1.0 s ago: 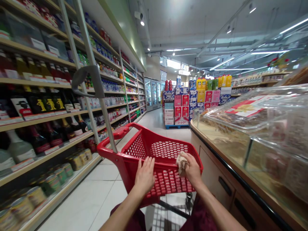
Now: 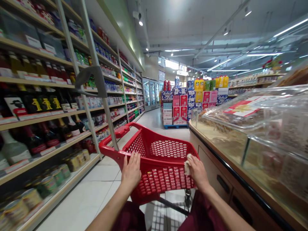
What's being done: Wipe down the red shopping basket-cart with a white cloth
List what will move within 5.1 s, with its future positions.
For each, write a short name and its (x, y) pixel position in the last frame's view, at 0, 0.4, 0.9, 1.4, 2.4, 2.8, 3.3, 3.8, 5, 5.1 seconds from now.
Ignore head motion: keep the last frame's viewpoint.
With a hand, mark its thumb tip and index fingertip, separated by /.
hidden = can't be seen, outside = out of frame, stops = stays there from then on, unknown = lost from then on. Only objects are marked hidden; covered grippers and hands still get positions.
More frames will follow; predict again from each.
red shopping cart: (154, 163) (155, 162) (153, 164) (154, 164) (159, 159) (156, 160) (154, 161) (153, 160) stops
white cloth: (188, 165) (179, 163) (194, 162) (191, 163) (142, 153) (134, 156) (145, 153) (164, 156) (177, 155) (183, 155)
left hand: (141, 169)/(141, 154) (140, 170)/(142, 156) (142, 173)/(142, 158) (142, 172)/(143, 156) (130, 164)/(133, 152) (122, 163)/(124, 153) (138, 167)/(143, 155) (148, 171)/(149, 156) (152, 170)/(154, 157) (152, 170)/(154, 158)
right hand: (188, 164)/(184, 158) (180, 167)/(175, 158) (196, 169)/(191, 159) (192, 168)/(186, 158) (149, 157)/(144, 149) (141, 162)/(135, 153) (150, 162)/(145, 154) (167, 160)/(162, 154) (184, 161)/(177, 153) (187, 160)/(180, 152)

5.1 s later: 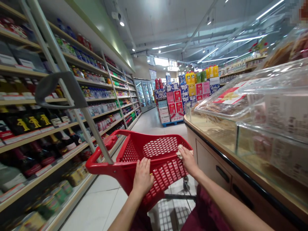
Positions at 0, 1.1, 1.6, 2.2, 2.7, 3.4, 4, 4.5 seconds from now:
red shopping cart: (148, 162) (146, 163) (148, 163) (148, 164) (146, 165) (145, 168) (145, 166) (146, 164)
white cloth: (180, 152) (171, 155) (187, 161) (170, 169) (156, 178) (140, 176) (126, 174) (152, 165)
left hand: (149, 173)/(150, 160) (149, 175)/(150, 160) (151, 175)/(150, 160) (147, 175)/(147, 161) (133, 178)/(136, 162) (106, 177)/(106, 161) (108, 180)/(109, 163) (139, 176)/(142, 161)
right hand: (184, 157)/(177, 149) (181, 158)/(172, 151) (192, 170)/(184, 160) (174, 174)/(166, 168) (159, 181)/(152, 175) (143, 182)/(134, 179) (134, 185)/(125, 179) (158, 176)/(150, 171)

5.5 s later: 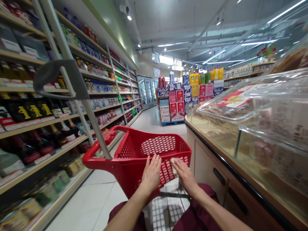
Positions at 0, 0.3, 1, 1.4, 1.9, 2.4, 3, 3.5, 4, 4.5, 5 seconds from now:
white cloth: (174, 165) (180, 167) (191, 161) (177, 161) (169, 172) (158, 166) (135, 172) (115, 182) (154, 154) (164, 152) (178, 150)
left hand: (159, 172)/(161, 158) (159, 172)/(162, 158) (158, 172)/(159, 158) (151, 172)/(153, 158) (148, 171)/(149, 157) (141, 173)/(142, 158) (117, 182)/(120, 164) (106, 182)/(109, 165) (125, 171)/(129, 158) (142, 170)/(143, 157) (145, 172)/(145, 157)
right hand: (179, 170)/(172, 163) (185, 170)/(177, 164) (196, 165)/(189, 157) (184, 169)/(175, 160) (173, 174)/(164, 167) (165, 172)/(156, 165) (138, 181)/(128, 176) (120, 181)/(109, 177) (155, 158)/(149, 151) (167, 156)/(161, 150) (182, 155)/(176, 149)

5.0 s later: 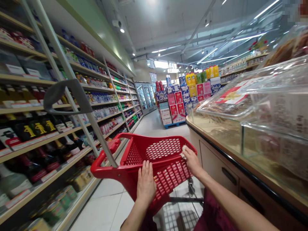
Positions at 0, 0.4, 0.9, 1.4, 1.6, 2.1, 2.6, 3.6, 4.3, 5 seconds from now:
white cloth: (184, 152) (186, 153) (181, 154) (168, 159) (176, 156) (179, 155) (175, 156) (165, 160) (166, 160) (138, 160)
left hand: (153, 179)/(151, 163) (154, 179)/(151, 163) (155, 178)/(152, 163) (155, 179)/(153, 163) (155, 179)/(153, 163) (156, 180)/(154, 163) (156, 179)/(154, 164) (156, 180)/(154, 163) (129, 176)/(127, 161) (128, 170)/(129, 159)
right hand: (189, 157)/(181, 151) (188, 156)/(181, 150) (186, 157)/(179, 152) (175, 162)/(168, 155) (179, 159)/(173, 153) (181, 159)/(174, 153) (177, 160)/(171, 153) (171, 162)/(164, 156) (172, 164)/(164, 158) (142, 161)/(132, 156)

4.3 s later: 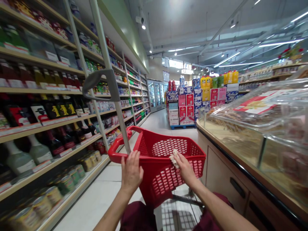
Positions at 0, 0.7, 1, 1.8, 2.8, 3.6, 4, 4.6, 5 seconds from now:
red shopping cart: (161, 161) (162, 155) (162, 154) (159, 152) (159, 152) (159, 156) (157, 158) (170, 155) (168, 154)
white cloth: (174, 158) (149, 152) (138, 104) (158, 162) (178, 167) (177, 143) (163, 147) (180, 141) (170, 139)
left hand: (139, 165)/(139, 152) (139, 159)/(140, 150) (142, 161)/(144, 151) (150, 161)/(151, 150) (169, 160)/(172, 148) (156, 152)/(152, 142) (156, 156)/(153, 144) (173, 157)/(172, 142) (170, 140)/(171, 132)
right hand: (179, 163)/(172, 156) (153, 154)/(144, 148) (144, 119)/(134, 112) (163, 170)/(156, 166) (181, 171)/(174, 161) (181, 142)/(179, 147) (167, 148)/(161, 147) (185, 144)/(178, 137) (173, 148)/(171, 131)

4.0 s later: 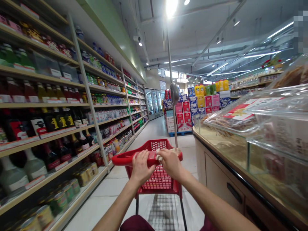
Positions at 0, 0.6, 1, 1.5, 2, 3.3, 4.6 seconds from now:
red shopping cart: (155, 167) (167, 163) (165, 163) (162, 163) (162, 165) (164, 167) (161, 168)
white cloth: (161, 156) (176, 149) (167, 148) (146, 149) (158, 153) (141, 152) (170, 153)
left hand: (154, 164)/(151, 153) (170, 165)/(169, 150) (167, 148)/(167, 141) (146, 153)/(148, 149) (154, 152)/(156, 149) (141, 155)/(142, 149) (165, 155)/(166, 148)
right hand: (164, 157)/(158, 156) (181, 152)/(174, 146) (170, 156)/(167, 140) (175, 150)/(172, 140) (174, 155)/(171, 152) (178, 158)/(173, 154) (177, 159)/(173, 155)

